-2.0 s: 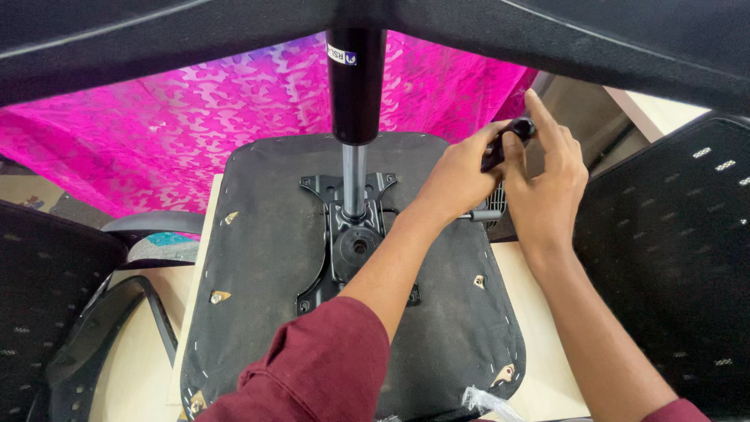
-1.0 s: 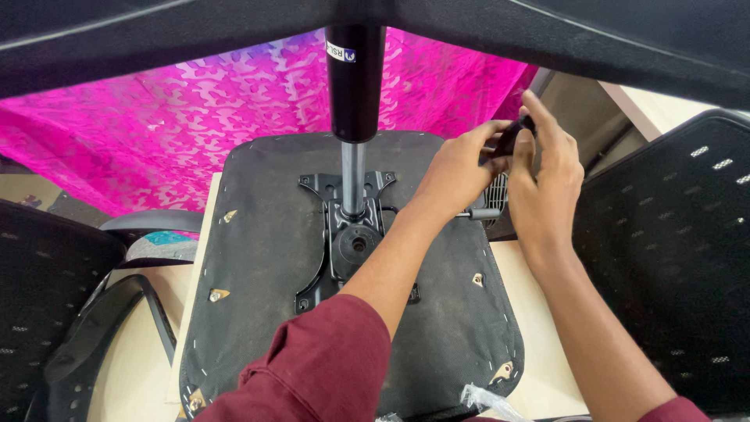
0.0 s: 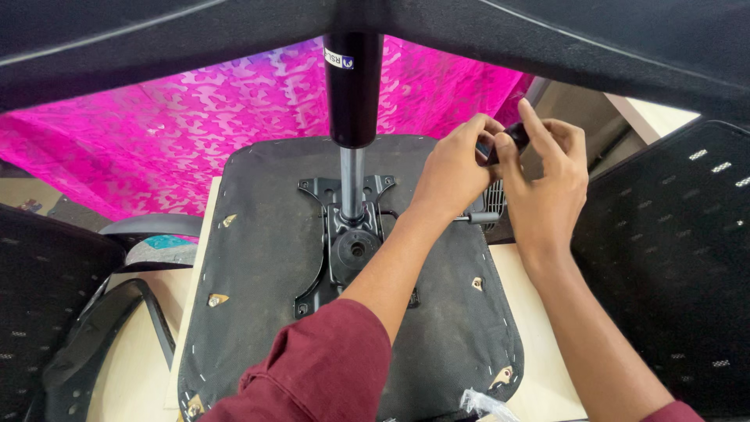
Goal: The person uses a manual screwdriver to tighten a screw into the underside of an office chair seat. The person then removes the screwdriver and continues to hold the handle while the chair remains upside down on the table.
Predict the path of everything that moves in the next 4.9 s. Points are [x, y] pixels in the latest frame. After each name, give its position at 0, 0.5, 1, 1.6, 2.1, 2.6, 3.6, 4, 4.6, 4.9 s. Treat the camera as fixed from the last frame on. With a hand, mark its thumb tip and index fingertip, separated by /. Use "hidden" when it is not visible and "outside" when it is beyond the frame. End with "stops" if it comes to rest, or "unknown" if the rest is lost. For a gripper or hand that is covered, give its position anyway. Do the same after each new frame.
black-handled screwdriver: [504, 143] [499, 142] [488, 135] [440, 169] [435, 183] [433, 177] [427, 174] [390, 149] [242, 275] [202, 292]
silver screw: hidden hidden hidden hidden hidden [459, 178] [376, 321] stops
left hand: [503, 169]/[497, 134] [501, 167]/[496, 131] [500, 146]/[484, 108] [451, 156]/[437, 131] [446, 174]/[433, 150] [442, 169]/[430, 147] [438, 169]/[426, 146] [407, 170]/[375, 121] [272, 296]/[213, 237] [225, 367]/[191, 338]
right hand: [504, 145]/[526, 107] [499, 142]/[515, 108] [537, 131]/[532, 116] [460, 200]/[466, 188] [470, 202]/[472, 200] [461, 182]/[463, 175] [388, 324]/[383, 314] [438, 247]/[431, 248] [195, 310]/[209, 247] [168, 328]/[184, 259]

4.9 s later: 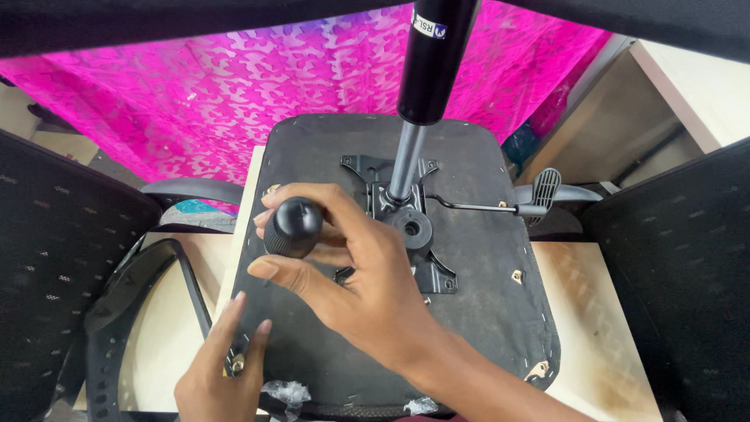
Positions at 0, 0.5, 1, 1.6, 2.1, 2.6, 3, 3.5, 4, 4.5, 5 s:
black-handled screwdriver: [289, 238] [268, 284] [261, 296] [251, 303] [251, 300] [236, 311] [201, 317] [183, 285] [200, 279] [196, 280] [206, 276]
left hand: [268, 329]/[238, 297] [263, 338]/[214, 303] [251, 337]/[216, 303] [249, 335]/[219, 302] [250, 338]/[215, 303] [249, 336]/[232, 299] [251, 348]/[238, 320] [193, 316]/[182, 279] [213, 318]/[205, 280] [212, 317]/[205, 276] [211, 310]/[214, 262]
right hand: [258, 269]/[273, 205] [249, 303]/[259, 258] [240, 316]/[247, 274] [225, 337]/[227, 286] [222, 328]/[229, 284] [207, 346]/[206, 291] [162, 366]/[178, 305] [170, 323]/[136, 251] [167, 308]/[151, 245] [177, 306]/[152, 234] [191, 285]/[162, 224]

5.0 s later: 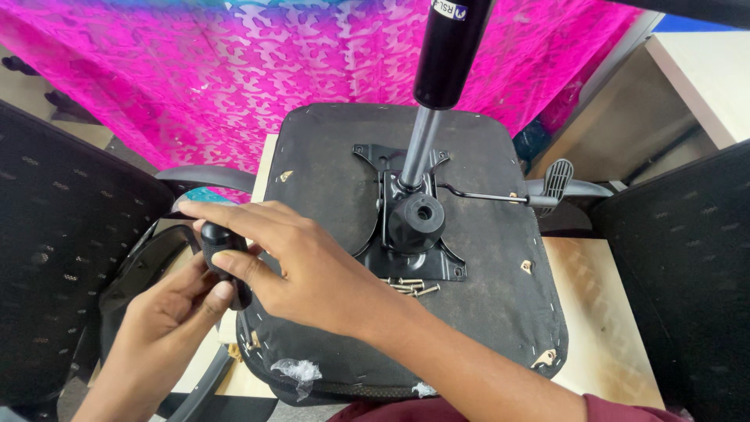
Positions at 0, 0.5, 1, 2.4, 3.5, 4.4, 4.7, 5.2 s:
right hand: [216, 263]/[187, 202] [219, 261]/[199, 202] [220, 268]/[205, 198] [213, 290]/[191, 223] [210, 284]/[188, 209] [197, 293]/[185, 228] [213, 275]/[190, 203] [214, 273]/[190, 211]

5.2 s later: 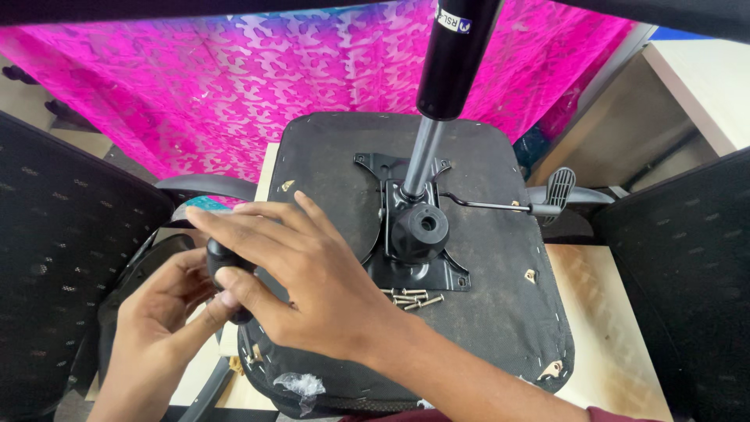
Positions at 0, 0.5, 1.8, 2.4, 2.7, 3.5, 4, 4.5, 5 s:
left hand: [232, 301]/[224, 258] [227, 304]/[229, 268] [234, 320]/[238, 268] [229, 318]/[237, 276] [239, 320]/[231, 258] [241, 315]/[227, 274] [245, 316]/[231, 261] [236, 312]/[232, 262] [227, 304]/[232, 258]
right hand: [219, 283]/[196, 221] [216, 276]/[195, 211] [218, 298]/[199, 228] [226, 289]/[201, 222] [214, 302]/[186, 236] [216, 312]/[196, 242] [213, 297]/[184, 230] [221, 288]/[192, 226] [226, 290]/[195, 220]

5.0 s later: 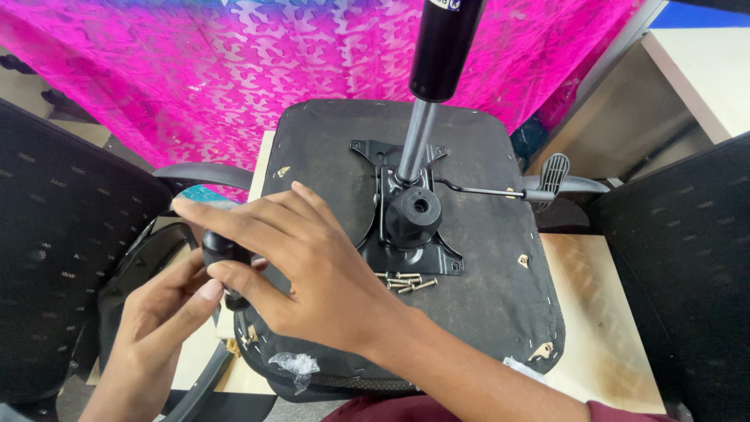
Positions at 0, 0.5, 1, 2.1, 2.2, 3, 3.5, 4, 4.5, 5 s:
black-handled screwdriver: [227, 260] [231, 259] [234, 260] [227, 260] [223, 262] [222, 261] [226, 258] [233, 255] [237, 251] [235, 247]
left hand: [222, 291]/[228, 246] [211, 289]/[224, 244] [233, 295]/[233, 244] [229, 293]/[226, 246] [223, 292]/[217, 247] [239, 301]/[228, 247] [235, 300]/[221, 240] [233, 293]/[216, 236] [240, 290]/[221, 231] [242, 284]/[222, 235]
right hand: [217, 274]/[186, 204] [217, 274]/[191, 208] [208, 283]/[185, 207] [228, 272]/[202, 203] [224, 266]/[191, 203] [205, 287]/[183, 207] [206, 280]/[181, 204] [218, 281]/[200, 214] [224, 276]/[202, 211] [226, 266]/[203, 209]

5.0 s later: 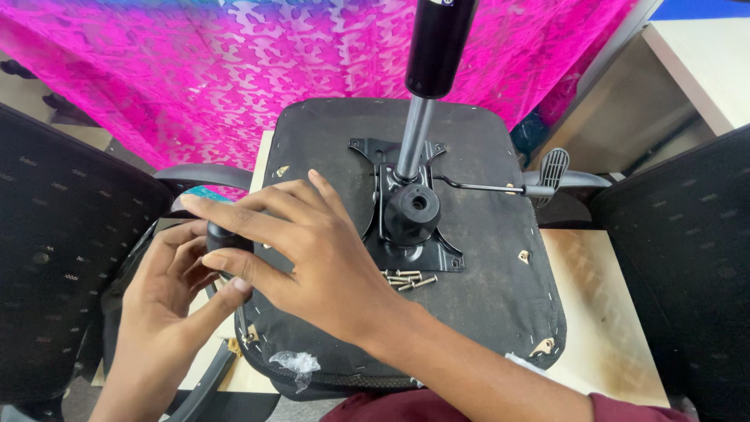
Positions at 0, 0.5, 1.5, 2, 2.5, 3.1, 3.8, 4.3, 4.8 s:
black-handled screwdriver: [230, 246] [229, 251] [224, 254] [233, 252] [242, 255] [241, 253] [239, 254] stops
left hand: [239, 283]/[218, 235] [232, 280]/[215, 235] [238, 285]/[224, 241] [244, 289]/[229, 238] [247, 285]/[246, 244] [242, 289]/[239, 246] [252, 289]/[237, 250] [250, 290]/[234, 241] [251, 286]/[238, 242]
right hand: [219, 264]/[195, 208] [215, 264]/[194, 204] [206, 281]/[189, 218] [228, 263]/[202, 208] [240, 260]/[207, 186] [238, 256]/[213, 191] [226, 275]/[207, 205] [232, 281]/[211, 217] [223, 282]/[203, 219]

